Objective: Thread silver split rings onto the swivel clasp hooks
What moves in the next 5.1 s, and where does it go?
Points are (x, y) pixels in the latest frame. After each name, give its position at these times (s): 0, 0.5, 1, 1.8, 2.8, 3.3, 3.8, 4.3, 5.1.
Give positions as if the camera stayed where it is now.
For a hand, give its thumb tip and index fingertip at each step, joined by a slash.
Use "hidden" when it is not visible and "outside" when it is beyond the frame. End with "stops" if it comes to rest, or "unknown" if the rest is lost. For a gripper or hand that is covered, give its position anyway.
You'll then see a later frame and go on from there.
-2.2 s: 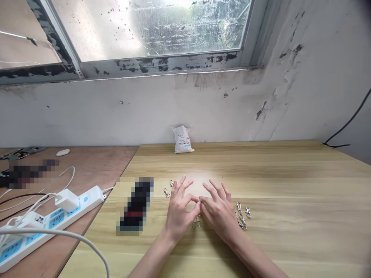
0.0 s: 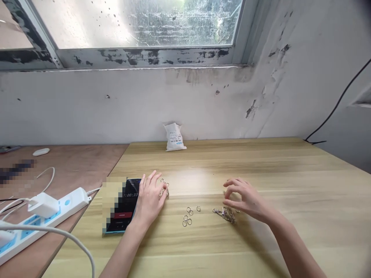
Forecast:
silver swivel clasp hook: (217, 212) (215, 210) (215, 204) (206, 202) (202, 201) (201, 200) (200, 204) (195, 201) (195, 199)
silver split ring: (189, 209) (189, 209) (190, 208) (192, 206) (192, 203) (186, 201) (185, 198) stops
left hand: (164, 189)/(166, 190) (190, 211)/(192, 210) (189, 211)/(188, 212) (192, 206)/(191, 207) (191, 206)/(194, 209) (184, 201)/(183, 204) (186, 199)/(185, 198) (186, 198)/(186, 198) (185, 199)/(186, 203)
right hand: (224, 198)/(228, 201) (222, 209)/(223, 214) (223, 203)/(224, 211) (206, 202)/(207, 205) (197, 202)/(191, 208) (203, 199)/(206, 206) (204, 202)/(203, 206) (200, 201)/(200, 206) (199, 201)/(200, 206)

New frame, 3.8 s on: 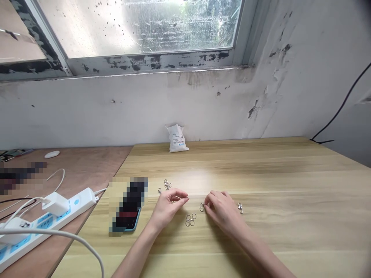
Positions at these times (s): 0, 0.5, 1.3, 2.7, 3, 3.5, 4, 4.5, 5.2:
silver swivel clasp hook: (203, 205) (199, 202) (198, 199) (195, 200) (196, 200) stops
left hand: (189, 199)/(188, 198) (189, 198)/(190, 198) (189, 199)/(190, 203) (194, 202)/(193, 207) (193, 204)/(196, 208) (192, 203)/(193, 207) (191, 206)/(194, 208) (192, 206)/(195, 207) (185, 201)/(188, 204)
right hand: (208, 203)/(207, 207) (203, 202)/(204, 207) (202, 201)/(203, 207) (196, 205)/(193, 209) (197, 205)/(194, 208) (196, 205)/(194, 212) (197, 204)/(193, 207) (198, 204)/(193, 206) (204, 199)/(199, 200)

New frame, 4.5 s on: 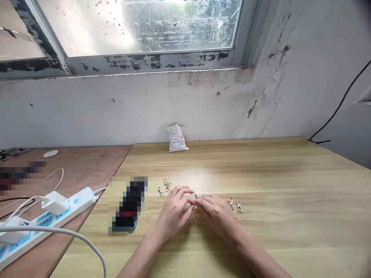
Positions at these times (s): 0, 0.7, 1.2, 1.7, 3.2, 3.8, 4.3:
silver swivel clasp hook: (196, 196) (198, 198) (194, 203) (194, 203) (194, 206) (195, 202) (196, 200)
left hand: (191, 205)/(194, 206) (184, 200)/(187, 203) (187, 203)/(189, 208) (189, 203)/(190, 209) (189, 207)/(190, 211) (191, 206)/(192, 203) (190, 199)/(192, 201)
right hand: (198, 203)/(193, 205) (203, 198)/(199, 199) (200, 199)/(199, 205) (200, 199)/(200, 206) (198, 203)/(194, 206) (201, 198)/(197, 202) (203, 197)/(199, 200)

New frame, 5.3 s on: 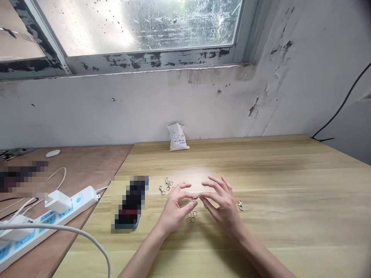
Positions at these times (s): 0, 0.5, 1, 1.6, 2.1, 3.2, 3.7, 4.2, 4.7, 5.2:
silver swivel clasp hook: (197, 197) (198, 195) (197, 196) (197, 197) (197, 200) (178, 188) hidden hidden hidden hidden
silver split ring: (194, 198) (194, 196) (194, 198) (194, 198) (195, 200) (175, 187) hidden hidden hidden hidden
silver swivel clasp hook: hidden hidden hidden hidden hidden hidden (228, 210) (222, 209) (206, 206) (197, 207)
silver split ring: hidden hidden hidden hidden hidden (195, 213) (195, 213) (196, 211) (196, 209) (194, 205)
left hand: (195, 201)/(196, 198) (193, 198)/(193, 202) (195, 202)/(195, 200) (193, 200)/(193, 203) (197, 203)/(199, 203) (175, 188)/(175, 193) (174, 192)/(175, 196) (194, 213)/(194, 216) (196, 209)/(196, 211) (193, 205)/(195, 205)
right hand: (204, 195)/(200, 197) (204, 194)/(201, 196) (204, 194)/(200, 196) (204, 195)/(200, 198) (203, 197)/(199, 198) (212, 191)/(207, 184) (234, 209)/(232, 210) (231, 213)/(230, 216) (213, 208)/(210, 209) (201, 209)/(201, 212)

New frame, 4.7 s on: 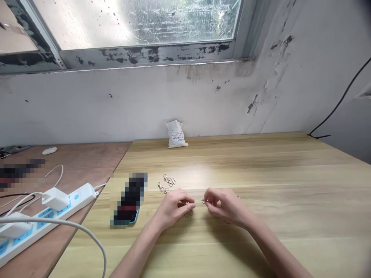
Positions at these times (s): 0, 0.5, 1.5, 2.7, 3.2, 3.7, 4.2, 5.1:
silver swivel clasp hook: (204, 202) (195, 202) (196, 200) (196, 198) (195, 200) (194, 203) (193, 198) (167, 190)
silver split ring: (194, 205) (191, 201) (193, 200) (194, 199) (194, 200) (192, 202) (189, 198) hidden
left hand: (193, 204)/(193, 206) (191, 200)/(193, 201) (192, 201)/(191, 202) (195, 201)/(195, 202) (194, 200)/(193, 199) (192, 203)/(190, 204) (185, 195)/(186, 199) (205, 203)/(205, 204)
right hand: (210, 203)/(208, 205) (199, 205)/(198, 207) (201, 202)/(200, 204) (196, 200)/(193, 202) (195, 200)/(194, 204) (194, 203)/(193, 206) (199, 198)/(200, 202) (229, 194)/(230, 199)

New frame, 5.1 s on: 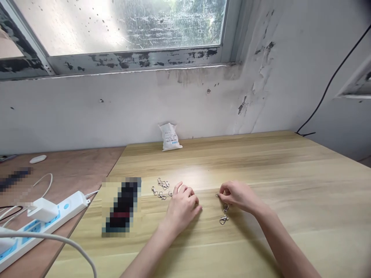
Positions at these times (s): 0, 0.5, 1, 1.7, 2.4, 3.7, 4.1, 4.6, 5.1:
silver swivel clasp hook: (219, 196) (202, 195) (193, 201) (189, 197) (189, 196) (174, 196) stops
silver split ring: hidden (189, 198) (190, 200) (187, 196) (188, 195) (169, 193) hidden hidden hidden
silver swivel clasp hook: (230, 200) (230, 200) (230, 200) (230, 200) (230, 200) (231, 201) (224, 200) (209, 193) (189, 201)
silver split ring: hidden hidden hidden hidden hidden (183, 213) (183, 211) (183, 208) (185, 201)
left hand: (199, 205)/(199, 207) (187, 198)/(188, 201) (186, 201)/(189, 204) (188, 196)/(190, 199) (187, 196)/(188, 193) (168, 193)/(171, 193) (181, 215)/(184, 217) (181, 210)/(182, 212) (186, 202)/(182, 205)
right hand: (223, 195)/(224, 200) (206, 195)/(206, 198) (197, 200)/(197, 202) (190, 200)/(185, 197) (193, 198)/(188, 199) (230, 198)/(242, 203) (229, 202)/(232, 205) (213, 196)/(216, 201) (194, 200)/(193, 203)

